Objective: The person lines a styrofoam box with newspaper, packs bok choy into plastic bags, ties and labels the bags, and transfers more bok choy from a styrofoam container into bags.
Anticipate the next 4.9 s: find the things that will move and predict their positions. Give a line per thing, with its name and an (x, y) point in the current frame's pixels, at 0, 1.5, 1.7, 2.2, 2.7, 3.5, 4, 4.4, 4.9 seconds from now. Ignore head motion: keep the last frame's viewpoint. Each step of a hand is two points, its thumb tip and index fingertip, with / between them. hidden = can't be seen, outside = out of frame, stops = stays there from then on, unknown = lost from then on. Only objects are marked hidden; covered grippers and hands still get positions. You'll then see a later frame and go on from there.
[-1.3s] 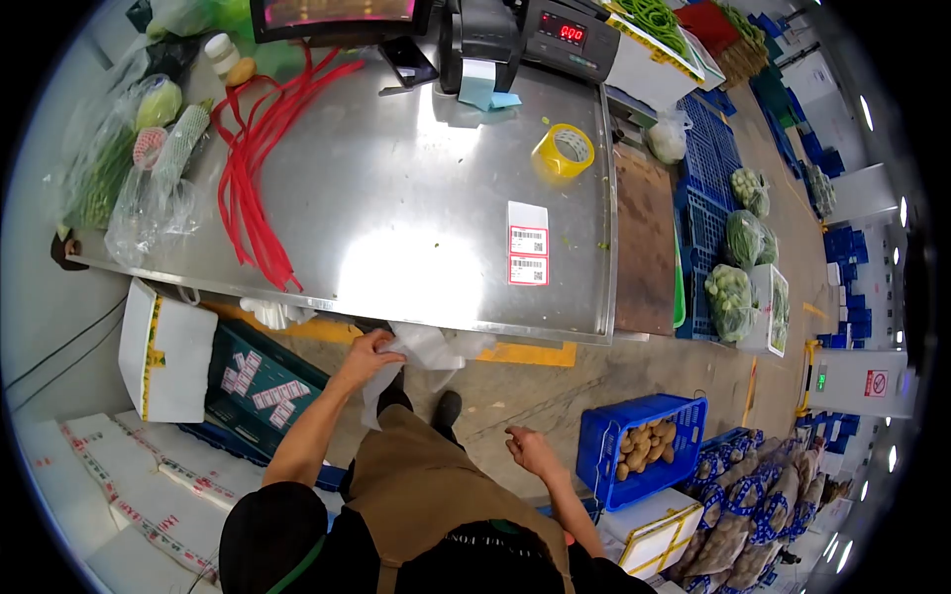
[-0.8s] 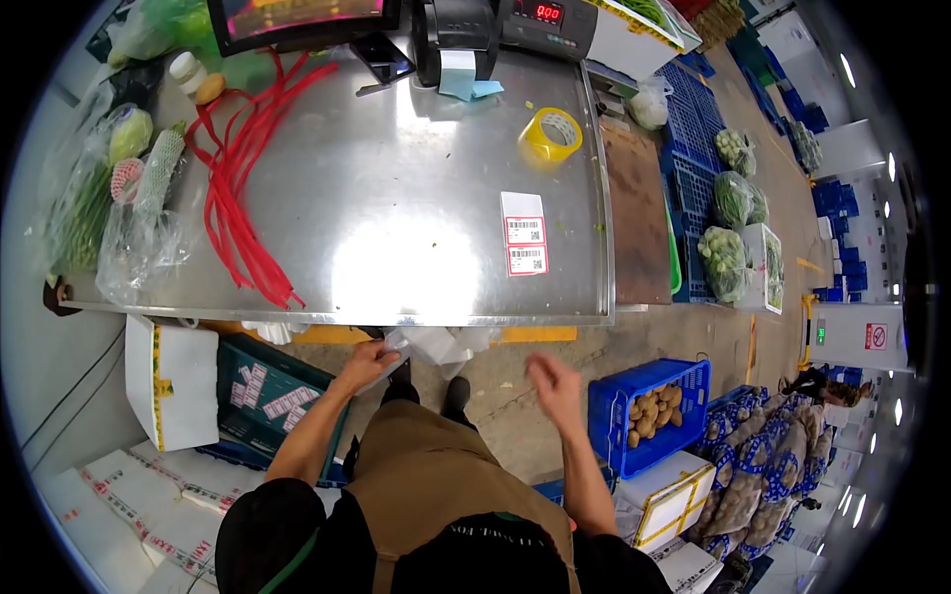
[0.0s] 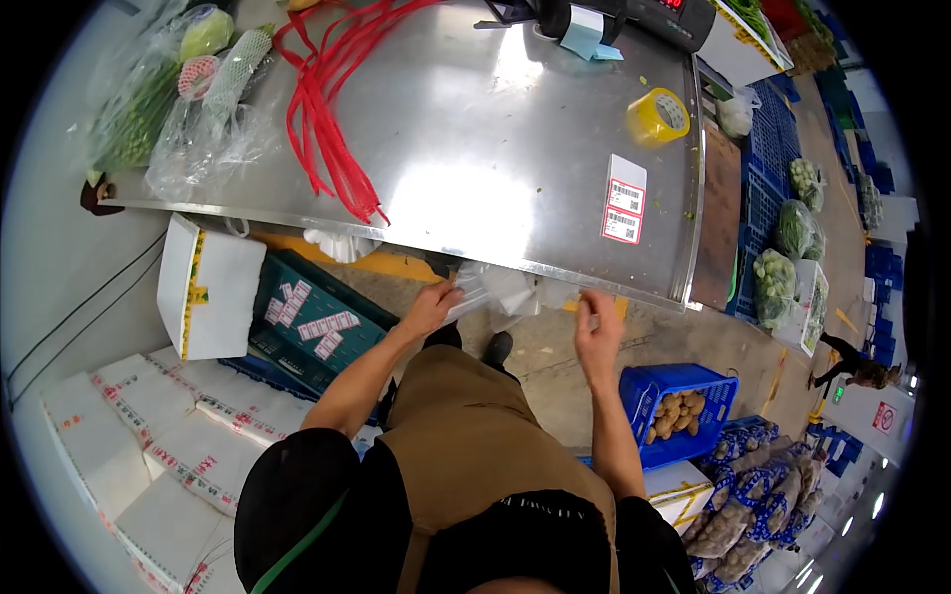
clear plastic bag: (498, 291) (668, 453) (709, 470) (721, 460) (721, 469) (688, 503) (689, 482) (690, 477) (685, 469)
styrofoam lid with yellow tape: (681, 505) (681, 505) (681, 505) (681, 505) (681, 505) (672, 530) (678, 532) (676, 545) (665, 518)
left hand: (458, 293)/(454, 293) (670, 459)/(679, 442) (691, 474)/(685, 467) (751, 402)/(750, 406) (758, 453)/(756, 447) (691, 504)/(687, 501) (681, 498)/(679, 494) (681, 499)/(683, 488) (674, 495)/(675, 486)
right hand: (585, 304)/(586, 294) (674, 456)/(672, 454) (685, 479)/(682, 480) (693, 502)/(690, 504) (682, 527)/(681, 523) (647, 543)/(647, 529) (654, 549)/(654, 536) (647, 552)/(650, 547) (643, 520)/(636, 515)

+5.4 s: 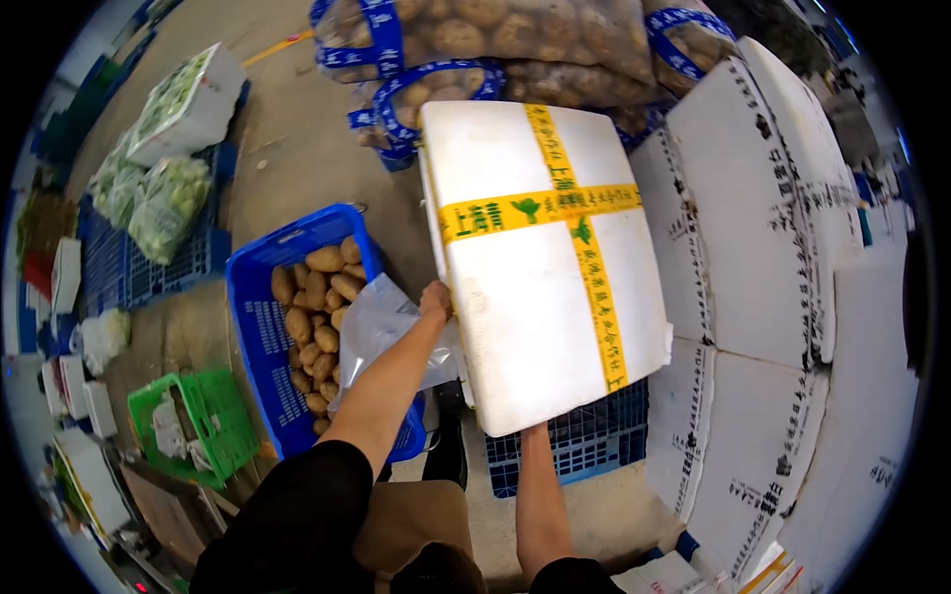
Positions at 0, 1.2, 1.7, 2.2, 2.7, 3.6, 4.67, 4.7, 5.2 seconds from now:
clear plastic bag: (386, 336) (341, 378) (395, 499) (486, 403) (319, 435) (385, 330) (398, 384) (367, 379) (367, 379)
white styrofoam box of bok choy: (528, 282) (519, 341) (525, 389) (513, 373) stops
styrofoam lid with yellow tape: (544, 255) (532, 321) (531, 374) (717, 319) stops
crumpled damp newspaper sheet: (544, 239) (544, 239) (544, 239) (544, 239) (566, 371) (652, 345) stops
plastic-wrapped ice pack: hidden hidden hidden hidden (532, 433) (532, 433) (521, 432) (496, 435) (204, 492)
left hand: (451, 296)/(448, 293) (471, 374)/(466, 364) (488, 459)/(488, 442) (505, 456)/(525, 436) (436, 395)/(424, 369) (504, 270)/(500, 268) (360, 458)/(344, 397) (382, 506)/(360, 428) (178, 567)/(164, 553)
right hand: (533, 378)/(527, 386) (638, 414)/(624, 420) (659, 484)/(657, 481) (724, 437)/(747, 416) (519, 400)/(525, 368) (620, 397)/(623, 364) (533, 469)/(515, 453) (510, 471)/(489, 455) (298, 495)/(300, 478)

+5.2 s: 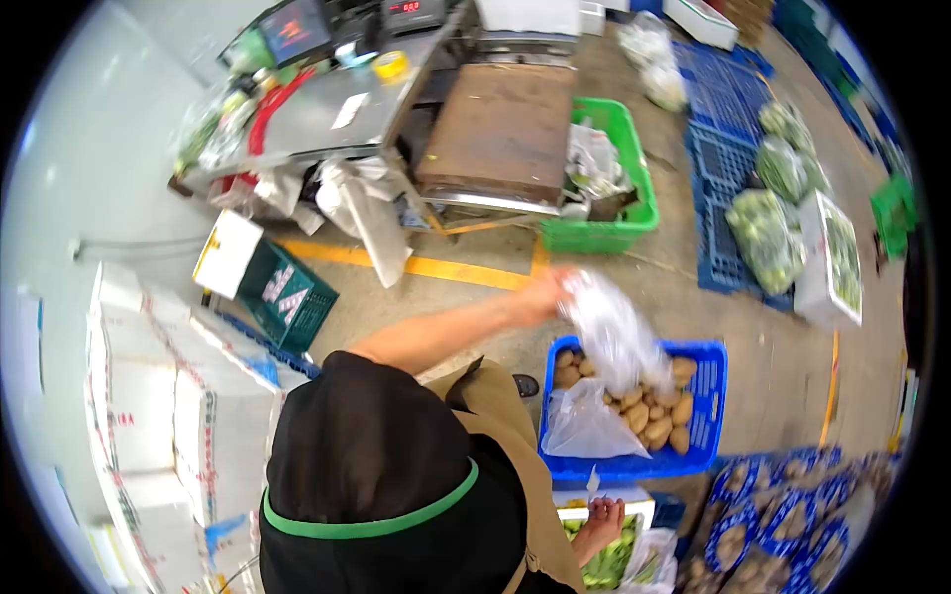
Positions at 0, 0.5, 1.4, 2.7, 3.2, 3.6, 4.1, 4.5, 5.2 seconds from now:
clear plastic bag: (587, 422) (587, 422) (597, 401) (590, 434) (604, 456) (615, 478) (599, 486) (597, 490) (570, 489)
plastic-wrapped ice pack: (612, 333) (322, 76) hidden hidden hidden hidden hidden hidden hidden
handful of bok choy: hidden hidden hidden (566, 558) (566, 558) (569, 557) (576, 555) (592, 569) (587, 507)
left hand: (579, 302)/(593, 277) (319, 82)/(291, 76) (583, 380)/(570, 375) (610, 417)/(602, 403) (620, 439)/(629, 439) (635, 475)/(630, 471) (647, 484)/(639, 486) (643, 484)/(637, 487) (560, 534)/(544, 525)
right hand: (616, 504)/(620, 498) (585, 474)/(584, 483) (621, 455)/(634, 453) (599, 503)/(599, 496) (568, 539)/(604, 538) (552, 548)/(577, 544) (556, 547)/(576, 546) (576, 570)/(590, 572) (580, 485)/(588, 485)

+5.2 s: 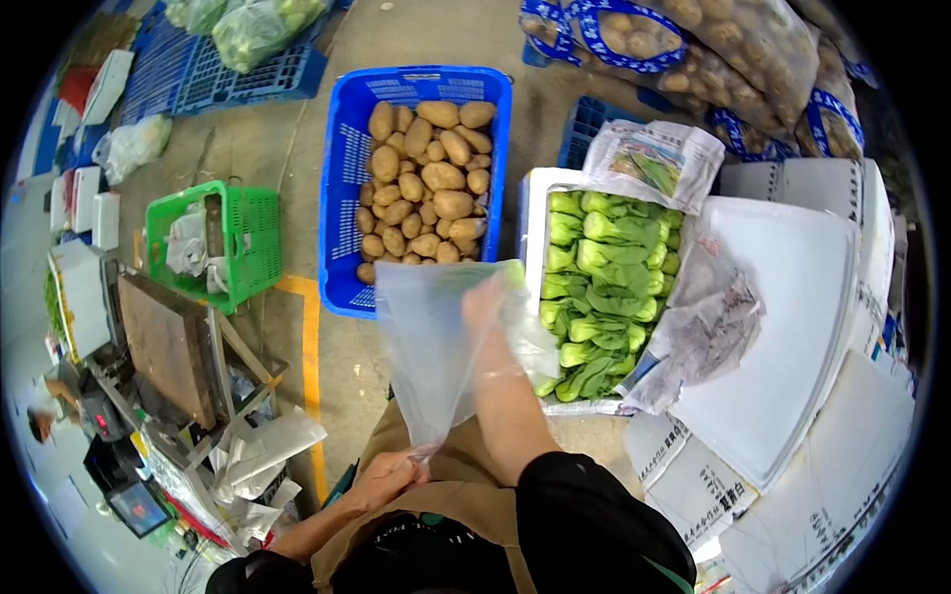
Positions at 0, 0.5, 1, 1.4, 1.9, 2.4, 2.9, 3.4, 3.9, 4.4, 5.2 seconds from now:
clear plastic bag: (450, 342) (410, 317) (392, 302) (399, 316) (356, 386) (528, 388) (576, 338) (624, 300) (638, 232) (641, 228) (614, 230)
handful of bok choy: (508, 290) (427, 283) (405, 289) (396, 302) (341, 383) (566, 362) (628, 325) (676, 306) (672, 233) (672, 226) (638, 248)
handful of bok choy: (618, 229) (618, 229) (604, 240) (603, 246) (360, 337) (537, 338) (554, 351) (606, 291) (598, 211) (601, 217) (577, 214)
handful of bok choy: hidden hidden hidden hidden hidden hidden hidden hidden (591, 357) (588, 343) (611, 267)
left hand: (415, 460)/(435, 441) (315, 360)/(343, 352) (324, 344)/(329, 351) (324, 347)/(344, 327) (415, 402)/(454, 456) (548, 429)/(557, 499) (504, 358)/(527, 368) (517, 268)/(554, 276) (535, 191)/(552, 201) (564, 210)/(569, 211) (535, 215)/(550, 225)
right hand: (474, 299)/(482, 282) (578, 279)/(590, 245) (597, 275)/(598, 240) (604, 272)/(607, 234) (378, 337)/(365, 322) (546, 362)/(542, 318) (562, 350)/(540, 334) (698, 290)/(704, 260) (581, 372)/(578, 343) (580, 362)/(577, 338) (657, 254)/(639, 257)

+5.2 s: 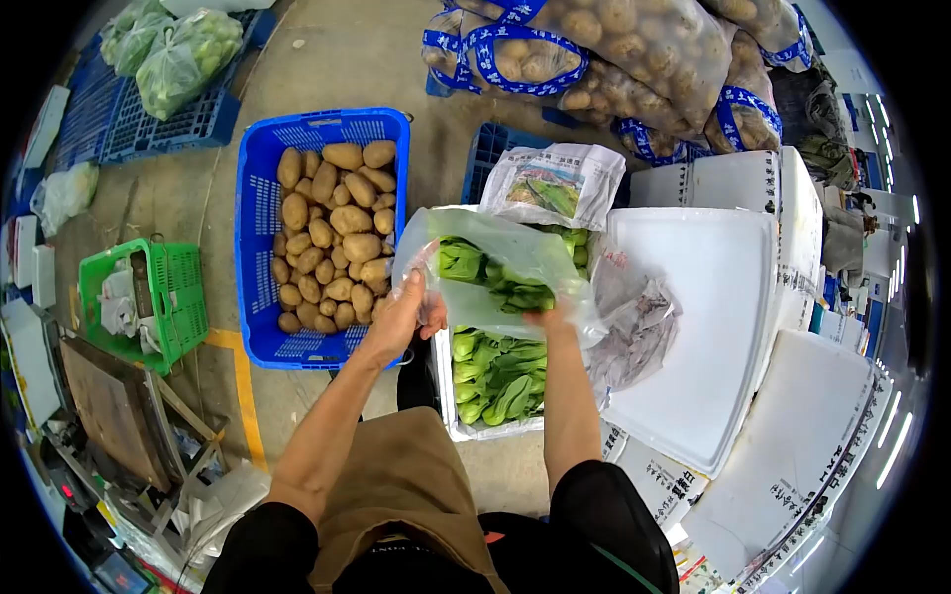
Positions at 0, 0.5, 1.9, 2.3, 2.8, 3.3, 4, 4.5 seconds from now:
clear plastic bag: (498, 273) (519, 274) (513, 273) (523, 267) (514, 267) (499, 269) (515, 281) (492, 296)
handful of bok choy: (520, 290) (548, 286) hidden hidden hidden hidden hidden hidden
handful of bok choy: (461, 261) (482, 259) hidden hidden hidden hidden hidden hidden
handful of bok choy: (517, 294) (524, 274) (498, 286) (511, 276) (493, 278) hidden hidden hidden
handful of bok choy: hidden hidden (582, 318) (549, 304) (578, 343) (483, 291) (483, 289) (498, 302)
handful of bok choy: hidden hidden hidden hidden hidden hidden (591, 252) (564, 248)
left hand: (416, 271)/(437, 274) (433, 242)/(453, 228) (402, 260)/(426, 268) (412, 245)/(434, 247) (433, 258)/(448, 257) (435, 288)/(451, 290) (410, 318)/(436, 310) (379, 341)/(410, 326)
right hand: (561, 276)/(544, 280) (541, 350)/(548, 333) (560, 328)/(557, 318) (544, 303)/(557, 314) (590, 347)/(605, 350) (502, 252)/(490, 259) (489, 294)/(502, 277) (574, 242)/(579, 263)

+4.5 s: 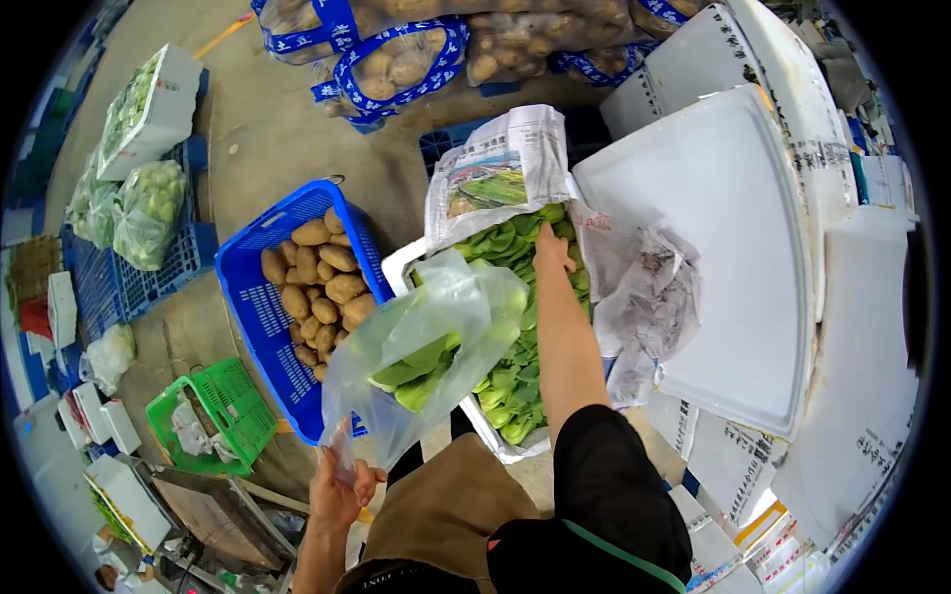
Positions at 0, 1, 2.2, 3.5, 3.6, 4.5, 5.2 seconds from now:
clear plastic bag: (423, 356) (389, 371) (432, 391) (501, 342) (502, 339) (483, 347) (474, 330)
handful of bok choy: (419, 368) (389, 392) hidden hidden hidden hidden hidden
handful of bok choy: (538, 235) (553, 376) (407, 422) (486, 345) (487, 342) hidden hidden
handful of bok choy: hidden hidden (495, 468) (555, 373) (558, 371) (503, 347) (505, 309)
left hand: (317, 444)/(346, 419) (325, 439)/(352, 412) (320, 437)/(354, 413) (396, 372)/(433, 359) (396, 372)/(432, 354) (400, 393)/(420, 364) (424, 392)/(457, 368)
right hand: (546, 223)/(566, 240) (592, 340)/(571, 307) (581, 321)/(596, 291) (561, 382)/(559, 374) (562, 383)/(562, 375) (545, 367)/(530, 331) (531, 310)/(524, 296)

